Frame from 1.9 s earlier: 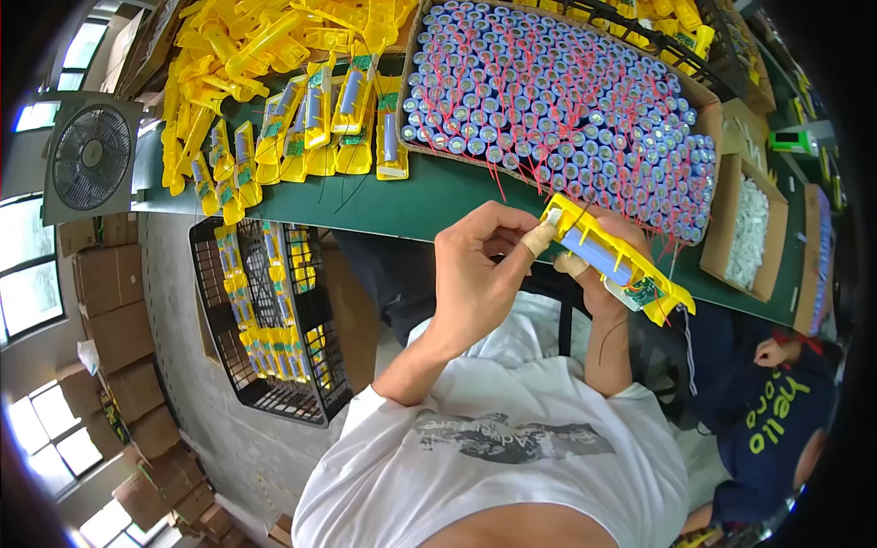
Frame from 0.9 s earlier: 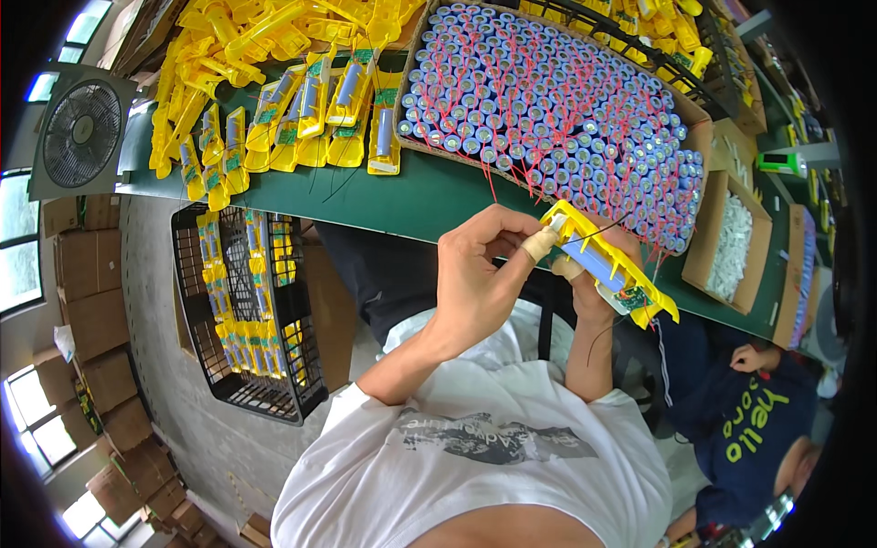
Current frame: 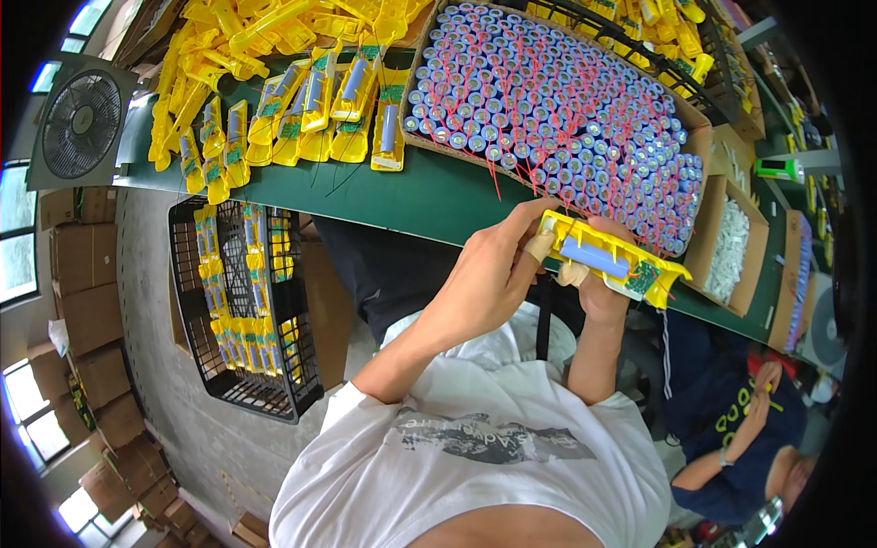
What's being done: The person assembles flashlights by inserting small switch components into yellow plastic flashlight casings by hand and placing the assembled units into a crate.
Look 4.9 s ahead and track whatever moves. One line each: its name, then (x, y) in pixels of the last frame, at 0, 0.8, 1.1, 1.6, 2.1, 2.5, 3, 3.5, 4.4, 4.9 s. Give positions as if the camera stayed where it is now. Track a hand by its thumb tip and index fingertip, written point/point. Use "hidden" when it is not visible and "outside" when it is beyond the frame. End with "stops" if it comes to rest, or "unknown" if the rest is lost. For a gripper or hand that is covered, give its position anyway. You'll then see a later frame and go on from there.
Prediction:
yellow flashlight casing with battery: (611, 259) (406, 148) (232, 110) (247, 115) (265, 100) stops
yellow flashlight casing with battery: hidden hidden hidden hidden hidden (258, 222) (239, 224) (319, 254) (485, 168) (478, 167)
left hand: (552, 239)/(551, 205) (375, 223)/(373, 214) (217, 152)/(230, 151) (230, 140)/(240, 143) (207, 222)/(211, 222) (265, 236)/(254, 241) (239, 236)/(237, 240) (358, 252)/(353, 227) (529, 217)/(510, 180) (493, 199)/(493, 166)
right hand: (576, 274)/(592, 220) (442, 280)/(443, 218) (440, 319)/(424, 273) (467, 306)/(456, 262) (452, 280)/(445, 252) (480, 269)/(470, 243) (468, 289)/(459, 256) (441, 277)/(433, 249) (518, 279)/(530, 266) (523, 273)/(538, 240)

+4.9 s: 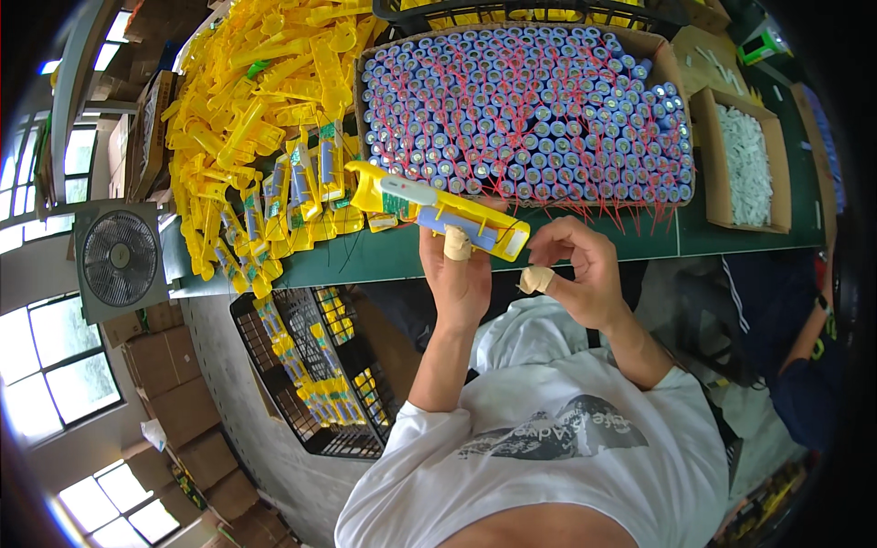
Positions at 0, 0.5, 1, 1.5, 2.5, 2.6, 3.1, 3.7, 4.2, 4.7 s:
yellow flashlight casing with battery: (438, 210) (485, 205) (522, 209) (462, 199) (441, 207) (442, 207) (474, 214) (475, 191) (459, 189) (477, 174)
small white plastic switch piece: hidden hidden (547, 302) (550, 275) (519, 321) (522, 321) (548, 309) (511, 276) (508, 264) (526, 262)
left hand: (456, 236)/(458, 199) (472, 218)/(515, 193) (526, 223)/(543, 187) (444, 221)/(475, 171) (405, 246)/(491, 165) (409, 246)/(493, 168) (463, 249)/(508, 180) (462, 200)/(489, 170) (470, 186)/(478, 187) (526, 228)/(484, 165)
right hand: (521, 286)/(527, 248) (533, 297)/(529, 222) (536, 326)/(555, 233) (515, 295)/(545, 264) (530, 342)/(531, 331) (531, 341)/(535, 326) (538, 321)/(546, 299) (529, 265)/(525, 223) (522, 293)/(523, 263) (543, 268)/(543, 244)

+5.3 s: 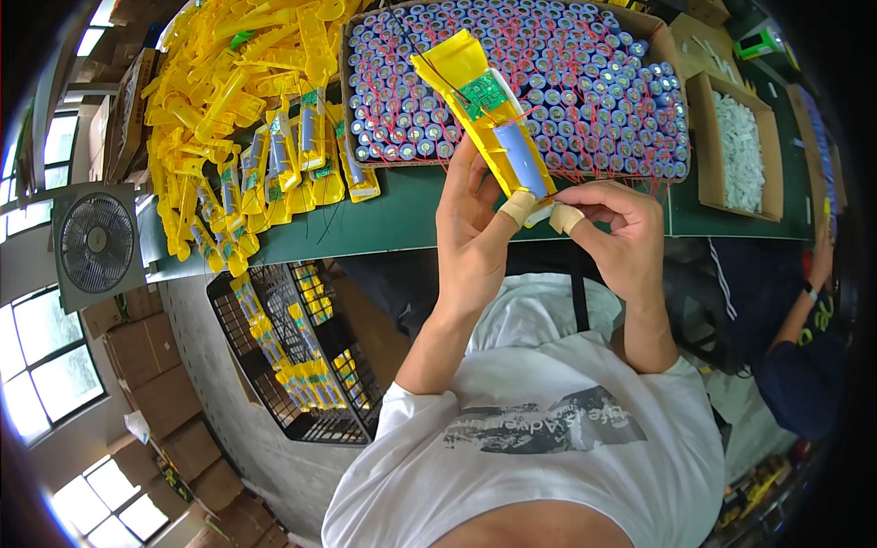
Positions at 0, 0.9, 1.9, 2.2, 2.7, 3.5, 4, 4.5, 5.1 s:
yellow flashlight casing with battery: (491, 123) (472, 130) (431, 139) (234, 167) (262, 165) stops
yellow flashlight casing with circuit board: hidden hidden hidden hidden hidden (264, 347) (349, 281) (436, 227) (403, 208)
small white plastic switch piece: hidden hidden hidden hidden hidden hidden (394, 322) (469, 289) (472, 304)
left hand: (532, 200)/(485, 124) (518, 217)/(487, 160) (411, 200)/(420, 193) (221, 176)/(230, 169) (202, 227)/(198, 225) (250, 335)/(250, 341) (300, 254)/(361, 206) (411, 252)/(456, 222) (371, 228)/(443, 204)
right hand: (561, 213)/(559, 191) (529, 223)/(514, 208) (464, 251)/(444, 237) (438, 335)/(410, 313) (457, 309)/(434, 284) (428, 316)/(403, 297) (419, 347)/(386, 290) (476, 320)/(469, 260) (484, 320)/(494, 309)

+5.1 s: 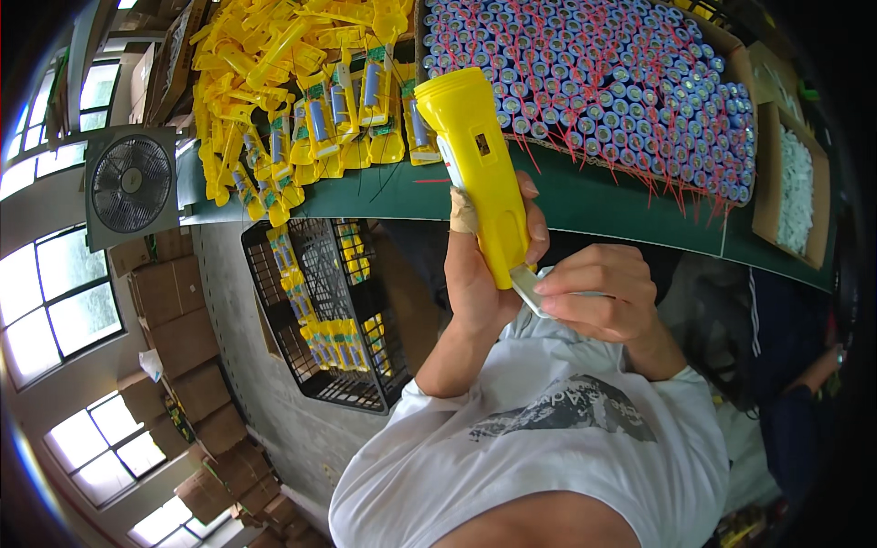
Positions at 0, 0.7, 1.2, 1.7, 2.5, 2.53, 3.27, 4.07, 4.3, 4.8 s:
yellow flashlight casing with circuit board: (480, 178) (528, 158) (559, 134) (611, 120) (534, 118) (536, 117) (546, 86) (569, 99) (513, 106) (520, 129)
blue cylindrical battery: hidden (500, 184) (539, 153) (598, 149) (580, 150) (580, 148) (692, 175) (641, 233) (658, 253) (666, 275)
small white plastic switch piece: (532, 290) hidden hidden hidden hidden hidden hidden (625, 207) (624, 213) (615, 198)
left hand: (442, 194)/(521, 182) (515, 174)/(549, 161) (571, 144)/(545, 106) (630, 159)/(578, 88) (515, 133)/(566, 102) (515, 135)/(563, 103) (542, 103)/(542, 53) (555, 110)/(574, 80) (509, 116)/(519, 82) (544, 145)/(483, 87)
right hand: (539, 308)/(556, 300) (560, 249)/(567, 193) (560, 245)/(574, 159) (592, 241)/(619, 160) (614, 181)/(619, 147) (605, 178)/(612, 144) (659, 182)/(656, 158) (633, 216)/(634, 198) (640, 226)/(647, 214) (629, 250)/(652, 197)

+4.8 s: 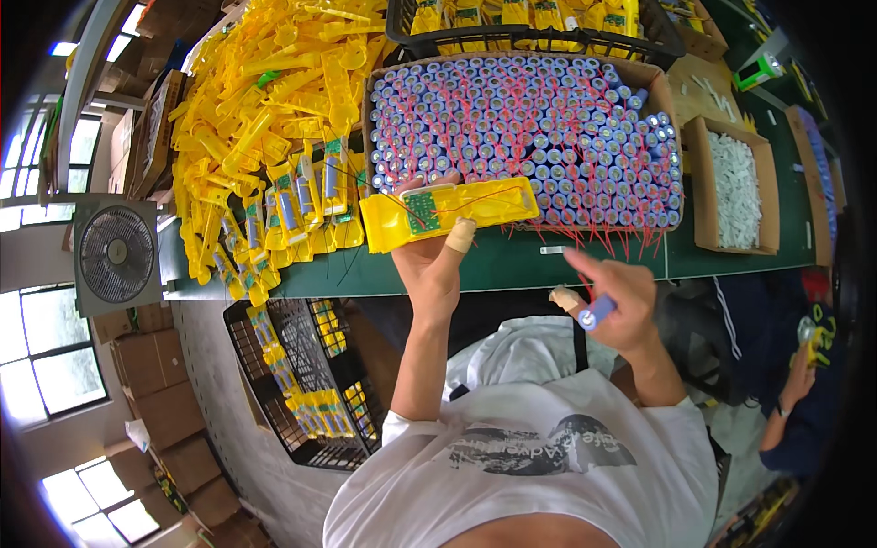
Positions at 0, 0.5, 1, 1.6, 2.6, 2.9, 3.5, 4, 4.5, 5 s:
yellow flashlight casing with circuit board: (449, 212) (483, 193) (499, 183) (498, 185) (491, 191) (487, 194) (495, 192) (501, 188) (500, 190) (484, 229)
blue cylindrical battery: (596, 311) (565, 201) (556, 188) (561, 173) (517, 181) (508, 184) (520, 186) (516, 185) (518, 189) (488, 227)
small white plastic switch piece: (552, 251) (552, 251) (552, 251) (552, 251) (552, 251) (552, 251) (552, 251) (552, 251) (538, 289) (579, 241)
left hand: (470, 223)/(417, 179) (462, 215)/(443, 163) (487, 196)/(486, 178) (477, 186)/(473, 181) (473, 190)/(472, 181) (464, 195)/(470, 182) (482, 196)/(481, 182) (496, 203)/(490, 176) (495, 214)/(498, 180) (473, 254)/(475, 215)
right hand: (561, 296)/(570, 247) (543, 220)/(546, 169) (541, 213)/(544, 160) (544, 203)/(545, 152) (537, 192)/(510, 170) (533, 197)/(505, 177) (540, 195)/(516, 159) (555, 295)/(550, 267) (551, 301)/(544, 292) (601, 263)/(594, 241)

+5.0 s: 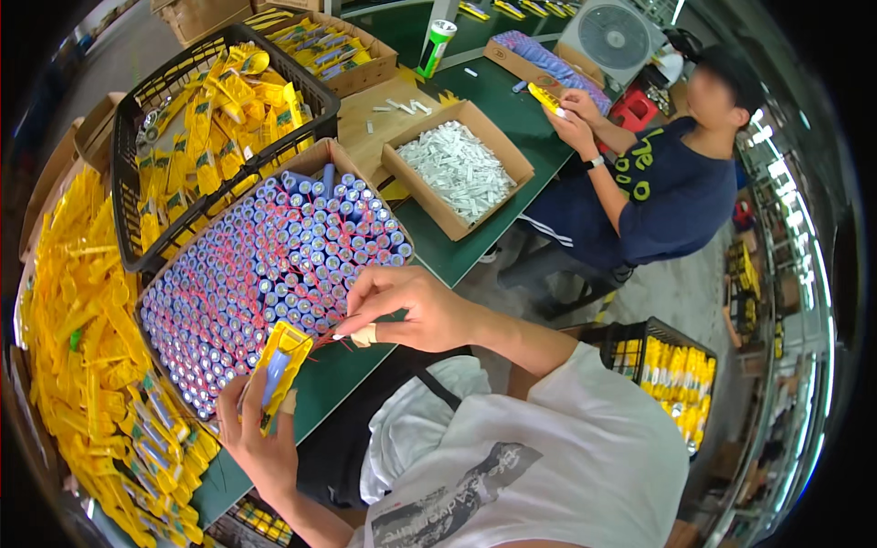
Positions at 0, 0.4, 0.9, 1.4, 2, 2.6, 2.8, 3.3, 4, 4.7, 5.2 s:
yellow flashlight casing with circuit board: (274, 377) (304, 367) (318, 367) (317, 366) (312, 365) (315, 377) (316, 376) (328, 380) (340, 381) (352, 396) (338, 391)
blue cylindrical battery: (275, 373) (312, 359) (325, 358) (325, 358) (321, 351) (323, 364) (325, 366) (339, 375) (351, 377) (366, 390) (353, 386)
small white plastic switch piece: (340, 334) (335, 331) hidden hidden (343, 315) (345, 330) (341, 324) (364, 332) (385, 339) (399, 379) (383, 369)
left hand: (283, 399)/(258, 372) (313, 387)/(293, 358) (323, 387)/(311, 359) (321, 389)/(308, 362) (327, 386)/(311, 358) (331, 400)/(305, 373) (328, 400)/(309, 373) (333, 405)/(328, 376) (337, 409)/(337, 375) (351, 408)/(357, 388) (342, 407)/(342, 386)
right hand: (369, 336)/(346, 328) (354, 331)/(341, 316) (351, 333)/(334, 327) (345, 331)/(333, 325) (343, 315)/(321, 295) (355, 339)/(320, 324) (350, 336)/(319, 319) (367, 339)/(348, 324) (393, 332)/(368, 334) (403, 361)/(396, 366) (391, 365)/(379, 359)

